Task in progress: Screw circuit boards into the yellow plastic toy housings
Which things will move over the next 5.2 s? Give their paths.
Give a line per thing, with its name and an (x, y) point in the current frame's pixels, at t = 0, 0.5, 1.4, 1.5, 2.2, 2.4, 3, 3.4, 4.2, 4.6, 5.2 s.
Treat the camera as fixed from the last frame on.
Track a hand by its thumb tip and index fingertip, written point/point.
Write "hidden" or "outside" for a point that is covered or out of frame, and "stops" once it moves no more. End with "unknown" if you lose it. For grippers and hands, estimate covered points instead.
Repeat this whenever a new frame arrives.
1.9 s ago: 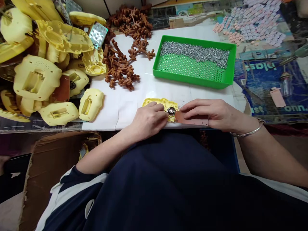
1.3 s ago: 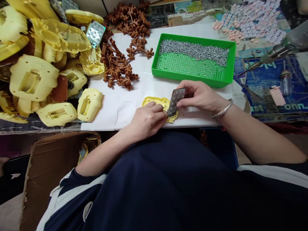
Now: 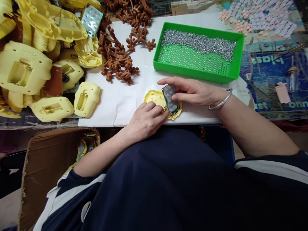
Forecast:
green and brown circuit board: (171, 98) (168, 99) (167, 95) (167, 94) (181, 88) (182, 86) (180, 91) (176, 90) (172, 92) (170, 92) (168, 93)
left hand: (165, 117)/(167, 113) (166, 117)/(167, 113) (168, 117)/(168, 113) (168, 117)/(167, 114) (172, 113)/(168, 111) (172, 109)/(166, 112) (168, 105)/(164, 111) (170, 104)/(167, 106) stops
right hand: (169, 100)/(154, 85) (167, 101)/(151, 90) (165, 97)/(151, 89) (165, 95)/(152, 85) (175, 89)/(171, 72) (178, 88)/(174, 70) (179, 93)/(167, 79) (176, 93)/(164, 83) (172, 93)/(158, 86) (169, 93)/(156, 87) (168, 96)/(155, 91)

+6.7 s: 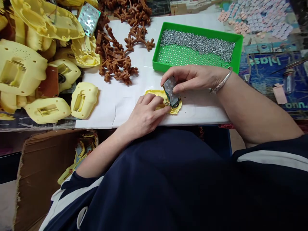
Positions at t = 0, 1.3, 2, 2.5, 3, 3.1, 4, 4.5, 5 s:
yellow plastic toy housing: (163, 100) (164, 102) (165, 103) (162, 105) (160, 107) (159, 108) (156, 109) (158, 109) (159, 108)
green and brown circuit board: (171, 91) (170, 93) (166, 96) (162, 96) (159, 100) (159, 101) (159, 105) stops
left hand: (164, 113)/(170, 108) (164, 113)/(170, 109) (164, 111)/(169, 108) (160, 110)/(152, 95) (162, 114)/(144, 79) (160, 114)/(143, 80) (160, 117)/(143, 85) stops
right hand: (170, 91)/(158, 87) (168, 97)/(155, 93) (163, 99)/(151, 94) (159, 97)/(143, 86) (157, 100)/(151, 94) (158, 100)/(156, 97) (164, 112)/(157, 104) (165, 113)/(154, 97) (164, 114)/(154, 97)

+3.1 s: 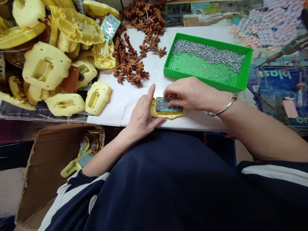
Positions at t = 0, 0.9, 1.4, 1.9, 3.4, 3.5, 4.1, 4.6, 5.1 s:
yellow plastic toy housing: (167, 110) (164, 111) (166, 111) (167, 111) (179, 108) (179, 108) (192, 105) stops
green and brown circuit board: (167, 105) (167, 108) (168, 108) (167, 108) (179, 106) (179, 106) (193, 104) stops
grey electric screwdriver: (293, 46) hidden hidden hidden hidden hidden outside hidden hidden
left hand: (167, 117)/(155, 83) (167, 119)/(155, 88) (168, 121)/(155, 88) (168, 120)/(155, 88) (173, 113)/(179, 111) (174, 113)/(180, 111) (186, 110)/(191, 110) (187, 111)/(191, 110) (188, 111)/(187, 111)
right hand: (166, 103)/(164, 100) (171, 115)/(165, 107) (172, 116)/(162, 100) (171, 117)/(162, 100) unknown

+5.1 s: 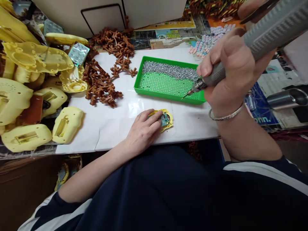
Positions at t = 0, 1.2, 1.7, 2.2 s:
left hand: (160, 126)/(161, 125) (160, 126)/(161, 126) (147, 129)/(152, 123) (155, 126)/(159, 120)
right hand: (221, 42)/(234, 40) (175, 81)/(186, 56) (220, 52)/(239, 25) (211, 59)/(222, 47)

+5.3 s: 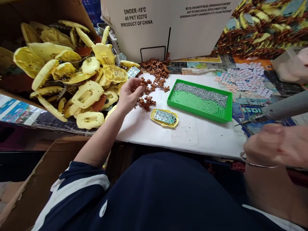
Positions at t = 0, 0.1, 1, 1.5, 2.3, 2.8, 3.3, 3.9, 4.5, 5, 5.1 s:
yellow plastic toy housing: (164, 119) (164, 119) (164, 119) (170, 120) (178, 127) (179, 128) (179, 127) (179, 128) (179, 128) (180, 128) (177, 128)
green and brown circuit board: (164, 117) (164, 117) (168, 119) (170, 119) (179, 128) (179, 128) (179, 128) (179, 128) (179, 128) (180, 128) (176, 128)
brown plastic antler piece: (146, 83) (144, 84) (173, 118) (192, 120) (184, 124) (185, 127) (185, 129) (187, 131) (186, 131) (184, 126) (184, 126)
left hand: (145, 86)/(142, 86) (146, 85)/(142, 87) (183, 125)/(177, 126) (171, 126)/(173, 119) (179, 133)/(177, 127) (179, 132)/(177, 126) (178, 132)/(178, 126) (177, 132)/(177, 126) (177, 132)/(178, 127) (178, 132)/(178, 126) (180, 136)/(179, 126)

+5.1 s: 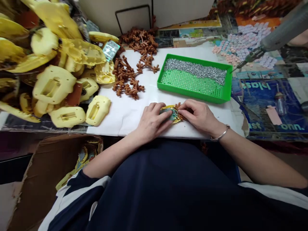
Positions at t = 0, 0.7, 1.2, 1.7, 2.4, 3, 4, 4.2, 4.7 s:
yellow plastic toy housing: (171, 114) (63, 173) hidden hidden hidden hidden hidden hidden hidden
green and brown circuit board: (169, 114) (68, 176) hidden hidden hidden hidden hidden hidden hidden
brown plastic antler piece: (180, 110) (79, 156) hidden hidden hidden hidden hidden hidden hidden
yellow plastic toy housing: (98, 110) (98, 110) (98, 110) (88, 92) (146, 103) (161, 107) (164, 108) stops
brown circuit board: hidden hidden hidden hidden (147, 127) (162, 121) (151, 104) (152, 104) (155, 105)
small round black speaker: hidden hidden hidden (102, 104) (169, 124) (186, 121) (170, 105) hidden hidden
left hand: (175, 123)/(173, 112) (71, 163)/(71, 158) (78, 128)/(75, 120) (86, 100)/(88, 87) (142, 103)/(151, 91) (163, 124)/(153, 123) (152, 106)/(147, 112) (151, 106)/(148, 112) (158, 103)/(155, 109)
right hand: (178, 110)/(180, 115) (168, 110)/(174, 112) (139, 115)/(142, 119) (144, 119)/(147, 123) (164, 118)/(161, 117) (187, 122)/(183, 122) (172, 103)/(170, 107) (172, 101)/(171, 108) (161, 109)/(157, 99)

